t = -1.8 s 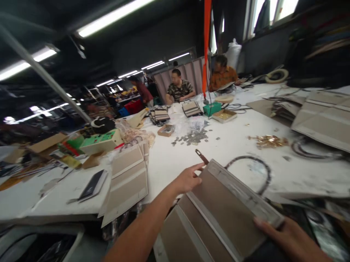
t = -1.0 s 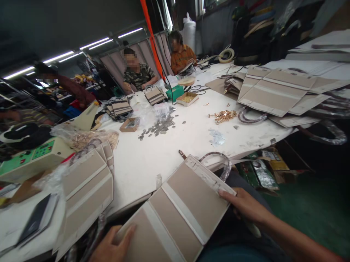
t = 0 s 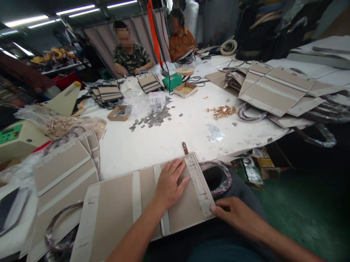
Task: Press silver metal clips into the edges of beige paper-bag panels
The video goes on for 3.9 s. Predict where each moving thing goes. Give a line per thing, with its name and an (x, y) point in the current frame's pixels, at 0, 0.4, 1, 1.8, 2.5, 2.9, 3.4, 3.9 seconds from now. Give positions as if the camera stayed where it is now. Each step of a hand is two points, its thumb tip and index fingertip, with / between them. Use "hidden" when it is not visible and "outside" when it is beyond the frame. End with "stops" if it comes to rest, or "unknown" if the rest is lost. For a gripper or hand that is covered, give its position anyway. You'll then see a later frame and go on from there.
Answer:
beige bag panel with brown handles: (149, 204) (148, 202) (154, 172) (145, 202) stops
thin silver metal clip: hidden hidden hidden hidden hidden (202, 143) (185, 161) (185, 160)
left hand: (187, 177)/(186, 163) (187, 176)/(185, 160) (179, 173)/(184, 160) (183, 173)/(183, 159) (186, 176)/(184, 161) stops
right hand: (211, 207)/(217, 222) (194, 165)/(191, 159) (193, 167)/(186, 159) (215, 140)/(212, 139) (220, 139)/(219, 138) (206, 146)/(207, 146) (189, 160)/(188, 161) (190, 159)/(187, 161)

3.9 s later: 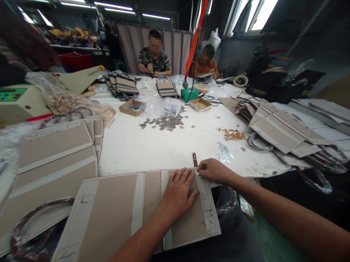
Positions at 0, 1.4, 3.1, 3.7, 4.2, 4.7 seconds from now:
beige bag panel with brown handles: (151, 209) (153, 213) (153, 221) (152, 223) (151, 208) (150, 204)
slim metal pressing tool: hidden hidden (191, 167) (198, 169) hidden hidden
left hand: (196, 191)/(196, 172) (195, 173)/(189, 175) (196, 174)/(190, 173) (195, 173)/(188, 174) (193, 168)/(191, 163) (209, 234)/(208, 196)
right hand: (202, 172)/(198, 173) (202, 172)/(205, 176) (192, 149)/(200, 165) (201, 149)/(206, 165) (202, 176)/(200, 174) (204, 179)/(200, 174)

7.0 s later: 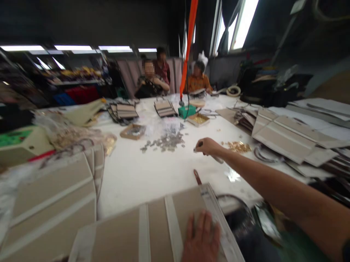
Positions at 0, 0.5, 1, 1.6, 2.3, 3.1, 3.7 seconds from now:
slim metal pressing tool: (217, 158) hidden hidden (241, 223) (228, 217) (231, 222) (217, 233)
dark slotted metal washer plate: (195, 151) (218, 220) (218, 218) (220, 221) stops
left hand: (220, 259)/(223, 228) outside/(226, 230) outside/(226, 228) outside/(226, 230) outside/(225, 229) outside/(225, 230) outside/(224, 230)
right hand: (198, 153)/(198, 153) (223, 220)/(221, 219) (221, 218)/(220, 215) (242, 191)/(251, 209) (237, 190)/(244, 205) (224, 201)/(236, 222) (212, 213)/(227, 234)

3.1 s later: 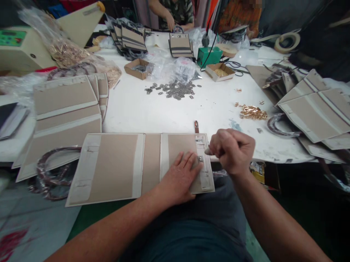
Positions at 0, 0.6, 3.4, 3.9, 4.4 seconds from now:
beige bag panel with brown handles: (151, 165) (151, 165) hidden (229, 176) (236, 176)
slim metal pressing tool: (211, 151) (194, 156) hidden hidden (203, 138)
thin silver metal clip: (200, 141) (200, 141) hidden (186, 189) (188, 180)
dark slotted metal washer plate: (200, 158) (200, 158) hidden (192, 167) (192, 158)
right hand: (211, 134)/(215, 154) (195, 141)/(203, 159) unknown

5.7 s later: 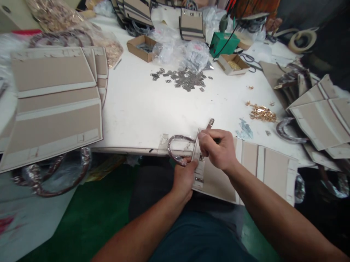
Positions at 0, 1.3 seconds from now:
left hand: (201, 159)/(199, 160) (203, 151)/(205, 135)
right hand: (203, 130)/(213, 152) (212, 137)/(207, 137)

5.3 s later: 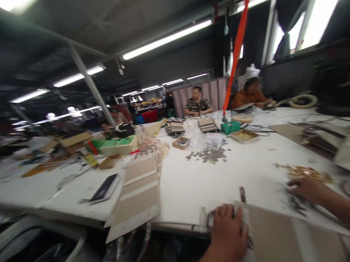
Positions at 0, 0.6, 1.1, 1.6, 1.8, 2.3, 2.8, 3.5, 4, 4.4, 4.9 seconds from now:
beige bag panel with brown handles: (304, 242) (304, 242) (304, 242) (304, 242) (304, 242) (304, 242) (304, 242) (304, 242) (304, 242) (304, 242) (314, 260)
slim metal pressing tool: hidden (338, 209) (274, 222) (289, 235) (287, 234) hidden hidden (292, 248) (285, 240) (286, 242) hidden
thin silver metal clip: hidden hidden (239, 190) (244, 203) (244, 204) hidden hidden (247, 211) (244, 206) (243, 206) (242, 203)
left hand: (248, 231)/(240, 208) (240, 218)/(240, 203) (244, 220)/(240, 202) (243, 220)/(240, 204) (244, 221)/(240, 203) (244, 220)/(240, 203) (244, 219)/(240, 202) (244, 220)/(240, 203) (244, 219)/(240, 203) (245, 219)/(240, 202) (238, 201)/(234, 193)
right hand: (289, 186)/(286, 188) (294, 183)/(288, 178) (244, 196)/(239, 193) (256, 209)/(247, 204) (254, 208)/(248, 207) (261, 230)/(261, 228) (262, 230)/(262, 233) (260, 219)/(253, 215) (250, 208)/(246, 207) stops

